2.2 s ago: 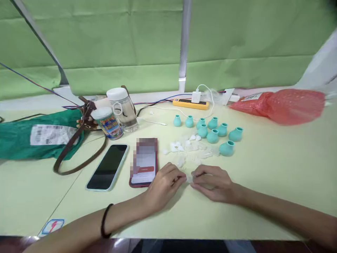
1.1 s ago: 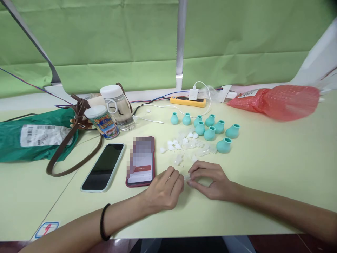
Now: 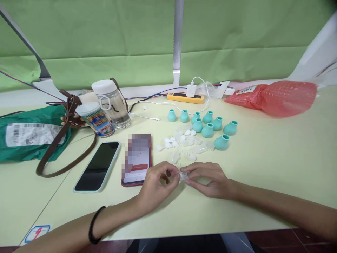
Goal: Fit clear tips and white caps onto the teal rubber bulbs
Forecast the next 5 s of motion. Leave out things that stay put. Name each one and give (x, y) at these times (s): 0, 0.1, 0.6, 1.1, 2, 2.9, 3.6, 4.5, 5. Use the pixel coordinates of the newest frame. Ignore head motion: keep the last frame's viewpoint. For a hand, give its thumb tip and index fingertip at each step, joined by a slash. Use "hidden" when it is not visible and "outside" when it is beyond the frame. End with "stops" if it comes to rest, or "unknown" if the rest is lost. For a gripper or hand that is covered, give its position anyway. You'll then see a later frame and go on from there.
teal rubber bulb: (221, 143) (221, 143) (221, 143) (221, 143) (221, 143) (221, 143) (221, 143) (221, 143) (213, 155)
left hand: (178, 175)/(180, 176) (178, 176)/(183, 175) (179, 181)/(185, 173) (183, 181)/(185, 170) (184, 182)/(188, 170) (184, 184)/(184, 171) (188, 183)/(184, 179) (188, 187)/(185, 175) (189, 181)/(188, 178)
right hand: (189, 183)/(189, 182) (189, 182)/(189, 181) (189, 180)/(188, 179) (188, 177)/(190, 178) (189, 178)/(190, 178) (191, 179)/(191, 179) (190, 188)/(187, 188) (218, 143)/(223, 138) (217, 155)/(221, 148)

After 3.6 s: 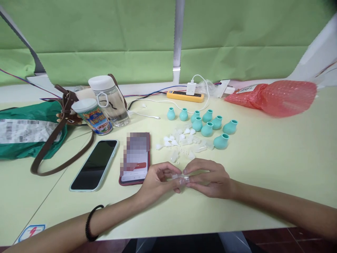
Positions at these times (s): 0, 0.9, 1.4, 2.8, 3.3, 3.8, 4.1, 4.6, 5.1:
clear plastic tip: (182, 180) (180, 178) (180, 176) (179, 178) (184, 185) (187, 190) (188, 192) (172, 174) (176, 172)
teal rubber bulb: (221, 142) (220, 142) (213, 154) (196, 178) (197, 184) (199, 187) (200, 188) (183, 194) (169, 181)
left hand: (188, 182)/(183, 178) (187, 185)/(184, 174) (188, 180)/(188, 177) (184, 183)/(183, 176) (185, 193)/(190, 186) (182, 195)/(191, 188) (187, 201)/(197, 189) (182, 182)/(183, 174) (180, 177)/(180, 176)
right hand: (189, 186)/(186, 186) (217, 142)/(223, 137) (217, 154)/(221, 147) (190, 180)/(188, 176) (193, 189)/(195, 189) (194, 201)/(194, 194) (193, 207)/(195, 197) (198, 177)/(191, 160) (203, 145)/(200, 138)

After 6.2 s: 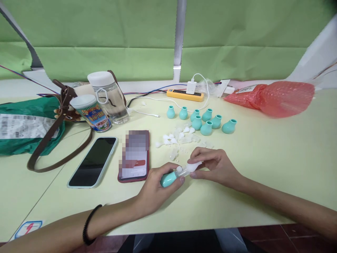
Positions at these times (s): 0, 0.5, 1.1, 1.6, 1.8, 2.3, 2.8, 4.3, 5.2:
clear plastic tip: (183, 171) (185, 175) (184, 178) (182, 179) (185, 180) (228, 125) (227, 126) (226, 129) (226, 129)
teal rubber bulb: (168, 180) (170, 181) (170, 184) (170, 187) (172, 187) (222, 135) stops
white pointed cap: (193, 167) (195, 172) (194, 176) (193, 176) (196, 176) (232, 119) (232, 120) (230, 124) (230, 124)
left hand: (184, 178)/(183, 173) (186, 184)/(185, 179) (185, 186)/(184, 188) (185, 189)/(187, 188) (187, 191)/(192, 178) (183, 187)/(185, 164) (178, 181)/(183, 167) (178, 175)/(181, 161) (181, 182)/(185, 176)
right hand: (193, 178)/(188, 164) (195, 185)/(189, 172) (194, 188)/(189, 176) (193, 191)/(186, 182) (193, 188)/(187, 176) (227, 120)/(233, 122) (225, 121)/(232, 120) (188, 144)/(184, 141) (191, 156)/(187, 148)

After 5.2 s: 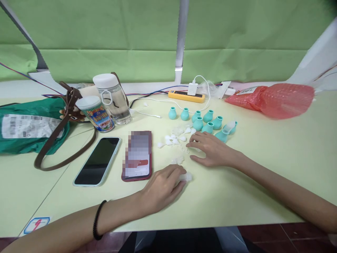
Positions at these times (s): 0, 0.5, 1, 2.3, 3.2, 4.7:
clear plastic tip: (185, 177) (183, 173) (182, 172) stops
teal rubber bulb: (207, 129) (207, 129) (207, 129) (206, 128) (193, 163) (200, 174)
left hand: (183, 181)/(187, 175) (180, 175)/(184, 169) (181, 177)/(183, 168) (180, 176)/(184, 164) (181, 175)/(182, 166) (184, 176)/(185, 167)
right hand: (192, 156)/(188, 148) (189, 153)/(185, 149) (190, 163)/(185, 155) (197, 133)/(194, 119) (195, 165)/(188, 146) (191, 176)/(186, 166)

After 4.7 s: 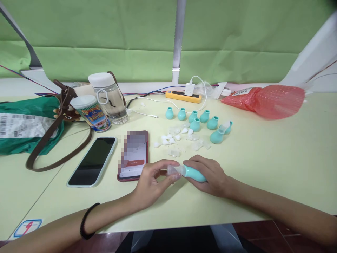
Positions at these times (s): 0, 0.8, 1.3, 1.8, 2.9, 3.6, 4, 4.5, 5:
clear plastic tip: (176, 170) (179, 181) (176, 170) (168, 161) (175, 168) (175, 168) (173, 164) (165, 159) (174, 163)
teal rubber bulb: (195, 174) (195, 178) (192, 177) (165, 180) (164, 174) (164, 175) (163, 171) (166, 175) (171, 183)
white pointed cap: hidden hidden hidden (195, 145) (183, 162) (182, 163) (179, 159) (164, 151) (175, 154)
left hand: (179, 176)/(180, 167) (183, 190)/(190, 176) (182, 178)/(182, 169) (169, 163)/(173, 161) (180, 172)/(177, 179) (179, 172)/(174, 185) (178, 168)/(174, 176) (165, 162)/(172, 159) (180, 169)/(178, 159)
right hand: (186, 175)/(182, 165) (187, 198)/(186, 186) (184, 192)/(180, 177) (190, 147)/(186, 138) (186, 168)/(183, 160) (183, 167)/(184, 163) (182, 163)/(179, 155) (180, 169)/(177, 171) (183, 166)/(182, 163)

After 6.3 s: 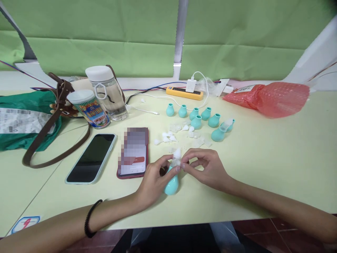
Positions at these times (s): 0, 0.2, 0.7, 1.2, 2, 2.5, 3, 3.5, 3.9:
clear plastic tip: (176, 163) (176, 163) (177, 164) (177, 166) (179, 169) (177, 167) (178, 166) (178, 167) (179, 171)
white pointed cap: (177, 154) (178, 153) (179, 155) (180, 157) (183, 161) (182, 158) (182, 157) (183, 158) (185, 162)
left hand: (179, 167)/(177, 159) (179, 168)/(177, 159) (178, 168)/(177, 159) (178, 171)/(180, 160) (175, 175)/(182, 162) (175, 160)/(186, 174) (175, 160)/(185, 173) (177, 163)/(184, 173) (178, 166)/(181, 179)
right hand: (183, 167)/(182, 167) (183, 167)/(183, 167) (182, 173)/(185, 165) (182, 172)/(181, 158) (183, 180)/(177, 162) (184, 163)/(184, 165) (183, 164)/(186, 166) (182, 166)/(187, 165) (184, 174)/(181, 166)

